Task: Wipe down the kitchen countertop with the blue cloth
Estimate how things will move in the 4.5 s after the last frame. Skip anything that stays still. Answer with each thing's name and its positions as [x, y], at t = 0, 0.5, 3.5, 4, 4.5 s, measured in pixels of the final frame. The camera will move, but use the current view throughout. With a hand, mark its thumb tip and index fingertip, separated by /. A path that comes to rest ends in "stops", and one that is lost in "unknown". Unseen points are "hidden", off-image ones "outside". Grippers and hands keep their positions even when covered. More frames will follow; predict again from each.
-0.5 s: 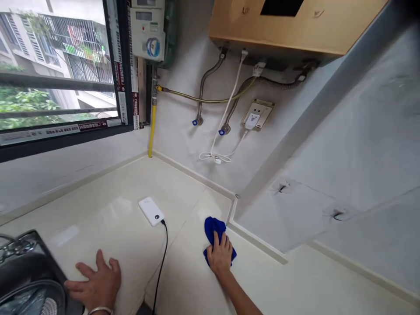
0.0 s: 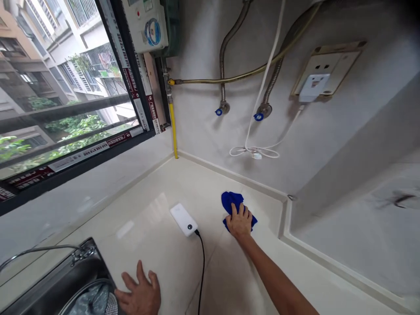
blue cloth: [237, 210] [200, 195] [193, 170] [176, 168] [141, 196]
right hand: [231, 216]/[234, 204] [198, 202]/[197, 191] [188, 173]/[190, 166] [168, 174]/[172, 167] [134, 208]/[133, 196]

